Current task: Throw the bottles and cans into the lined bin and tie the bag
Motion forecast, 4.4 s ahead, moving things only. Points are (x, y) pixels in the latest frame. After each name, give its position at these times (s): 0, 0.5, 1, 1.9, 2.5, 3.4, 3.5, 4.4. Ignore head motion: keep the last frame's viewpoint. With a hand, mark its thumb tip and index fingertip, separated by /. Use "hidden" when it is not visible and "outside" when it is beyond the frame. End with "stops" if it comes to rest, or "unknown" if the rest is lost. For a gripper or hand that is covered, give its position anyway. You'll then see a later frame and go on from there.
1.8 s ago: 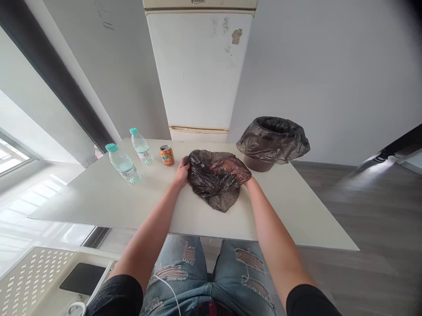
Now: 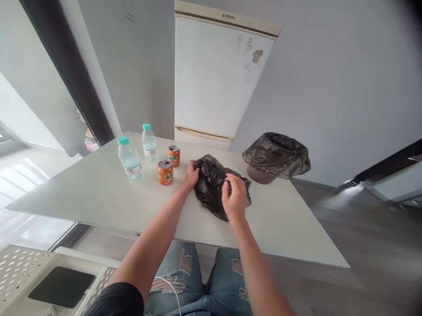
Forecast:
black plastic trash bag: (218, 186) (212, 203) (216, 204) (217, 201) (218, 199) stops
left hand: (200, 169)/(198, 164) (199, 167)/(197, 162) (197, 168)/(197, 162) (210, 183)/(207, 173) (211, 175)/(214, 166) (209, 174)/(210, 166) (207, 174)/(206, 165) (205, 172)/(204, 163)
right hand: (223, 183)/(220, 181) (236, 207)/(232, 213) (228, 177)/(226, 181) (228, 178)/(226, 172) (222, 178)/(217, 169) (226, 174)/(222, 167) (222, 177)/(220, 169) (227, 176)/(226, 170)

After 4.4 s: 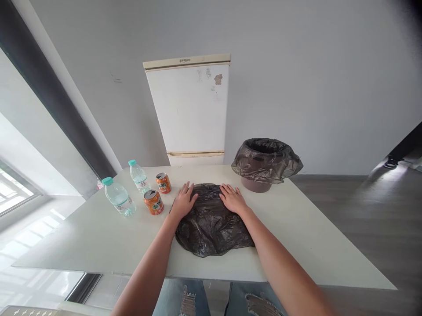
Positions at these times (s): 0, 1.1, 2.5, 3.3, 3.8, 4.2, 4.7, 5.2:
black plastic trash bag: (211, 220) (211, 221) (211, 216) (204, 225) (217, 245) (218, 255) (210, 232) (209, 233)
left hand: (194, 194)/(193, 185) (214, 194)/(214, 185) (214, 197)/(211, 186) (204, 265)/(204, 259) (176, 292)/(191, 266) (164, 283)/(184, 273) (175, 227)/(175, 227) (195, 222)/(197, 208)
right hand: (219, 193)/(219, 187) (215, 195)/(213, 187) (221, 193)/(222, 185) (233, 210)/(242, 220) (276, 284)/(262, 247) (276, 282)/(261, 280) (243, 215)/(247, 221) (232, 206)/(228, 199)

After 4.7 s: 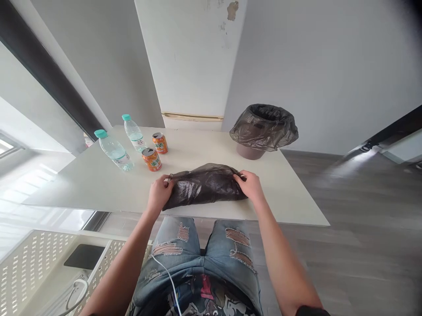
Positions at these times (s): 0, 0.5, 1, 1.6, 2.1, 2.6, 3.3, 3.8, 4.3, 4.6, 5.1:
left hand: (173, 181)/(173, 181) (193, 177)/(195, 166) (210, 183)/(209, 173) unknown
right hand: (235, 175)/(237, 180) (227, 166)/(224, 161) (208, 173)/(206, 167) (207, 173)/(205, 166) (222, 173)/(220, 165) (224, 171)/(221, 162) (211, 193)/(208, 181) (233, 188)/(229, 177) (236, 191)/(235, 179) (241, 192)/(243, 182) (237, 224)/(232, 212)

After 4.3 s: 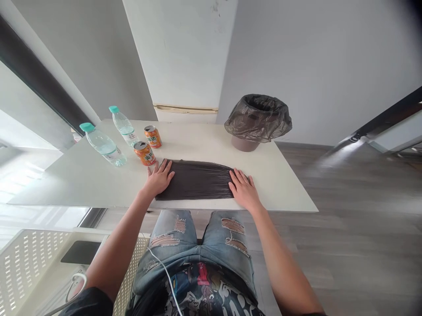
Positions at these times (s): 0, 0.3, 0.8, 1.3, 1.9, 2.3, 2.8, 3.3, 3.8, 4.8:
black plastic trash bag: (200, 180) (203, 178) (198, 186) (197, 192) (195, 174) stops
left hand: (173, 172)/(171, 161) (173, 175)/(171, 162) (193, 212)/(205, 194) (177, 216)/(200, 201) (180, 175)/(180, 179) (181, 174)/(178, 173) (180, 168)/(176, 175) (170, 174)/(170, 170) (203, 186)/(201, 173) (194, 169)/(193, 157)
right hand: (230, 182)/(230, 171) (235, 183)/(238, 173) (231, 214)/(227, 203) (224, 207)/(210, 196) (208, 173)/(210, 177) (208, 171)/(209, 164) (201, 163)/(201, 160) (198, 162)/(201, 153) (195, 167)/(187, 163) (210, 149)/(203, 149)

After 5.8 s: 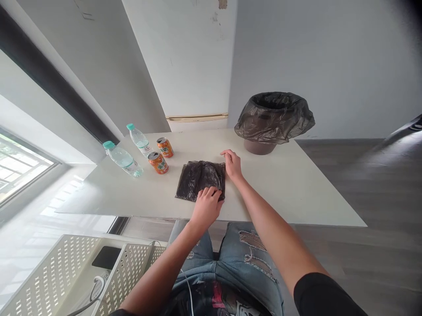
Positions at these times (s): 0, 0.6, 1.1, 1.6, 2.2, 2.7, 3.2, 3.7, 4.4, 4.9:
black plastic trash bag: (201, 181) (192, 186) (187, 183) (190, 181) (195, 181) stops
left hand: (222, 202)/(221, 196) (170, 209)/(178, 199) (167, 188)/(167, 193) (167, 184)/(168, 184) (194, 185)/(191, 174) stops
right hand: (228, 153)/(221, 156) (211, 172)/(206, 175) (211, 196)/(195, 170) (201, 172)/(200, 163) (205, 173)/(207, 178) (196, 180)/(190, 174) (198, 179)/(195, 172) stops

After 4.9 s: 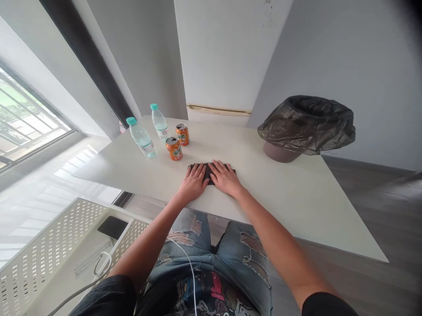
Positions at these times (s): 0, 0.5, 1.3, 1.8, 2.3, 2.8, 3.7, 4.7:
black plastic trash bag: (210, 174) (210, 174) (210, 174) (210, 174) (212, 174) (214, 174) (218, 182) (214, 165)
left hand: (207, 179)/(206, 166) (207, 180)/(206, 166) (207, 179)/(207, 167) (207, 179)/(206, 167) (208, 179)/(208, 165) (204, 177)/(208, 177) (221, 197)/(223, 179) (203, 148)/(204, 147)

